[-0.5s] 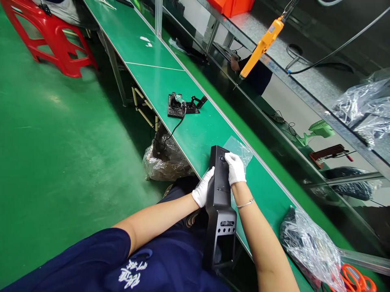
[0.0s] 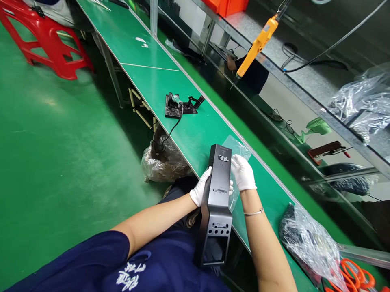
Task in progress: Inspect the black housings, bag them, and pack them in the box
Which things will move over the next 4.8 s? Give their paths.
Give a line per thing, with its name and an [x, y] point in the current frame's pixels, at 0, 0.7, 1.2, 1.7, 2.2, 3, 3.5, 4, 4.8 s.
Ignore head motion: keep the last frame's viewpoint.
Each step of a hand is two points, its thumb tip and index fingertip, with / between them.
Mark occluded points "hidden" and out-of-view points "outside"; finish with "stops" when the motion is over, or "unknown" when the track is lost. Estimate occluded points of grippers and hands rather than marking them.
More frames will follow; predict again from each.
long black plastic housing: [218, 203] [214, 202] [215, 204] [222, 214] [223, 215] [226, 219] [227, 219] [230, 227] [227, 230]
left hand: [210, 167]/[230, 178] [211, 168]/[230, 179] [211, 167]/[231, 180] [221, 174]/[242, 193] [222, 176]/[240, 194] [227, 182]/[239, 187] [225, 182]/[242, 192] [222, 188]/[234, 193] [221, 189]/[227, 187]
right hand: [236, 156]/[235, 156] [243, 164]/[238, 163] [240, 156]/[239, 155] [237, 159]/[241, 155] [238, 167]/[230, 163] [244, 168]/[235, 161] [260, 171]/[246, 162] [273, 176]/[254, 161] [260, 174]/[256, 164]

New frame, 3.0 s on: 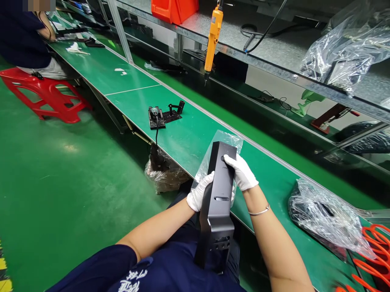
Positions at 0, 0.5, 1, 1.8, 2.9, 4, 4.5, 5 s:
long black plastic housing: [219, 208] [218, 207] [220, 213] [221, 217] [221, 199] hidden hidden outside
left hand: [214, 172]/[229, 175] [207, 172]/[230, 178] [207, 178]/[224, 181] [210, 180]/[217, 178] [209, 162]/[237, 167] [268, 206]/[251, 190] [264, 203]/[255, 194] unknown
right hand: [222, 154]/[220, 151] [238, 153]/[231, 148] [245, 153]/[234, 145] [233, 155]/[239, 148] [241, 242]/[226, 220] unknown

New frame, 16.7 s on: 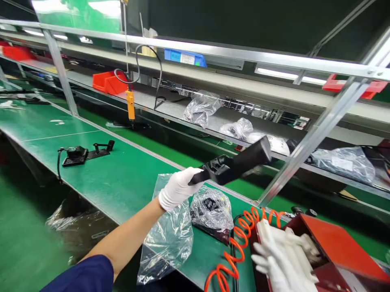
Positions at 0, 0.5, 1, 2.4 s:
long black plastic housing: [230, 166] [237, 227] [262, 243] [258, 232]
empty clear plastic bag: [168, 230] [168, 230] [167, 219] [165, 207]
left hand: [201, 181]/[203, 175] [206, 215]/[217, 222] [168, 211]/[169, 202] [167, 220]/[170, 210]
right hand: [275, 259]/[266, 239] [284, 282]/[285, 278] outside outside

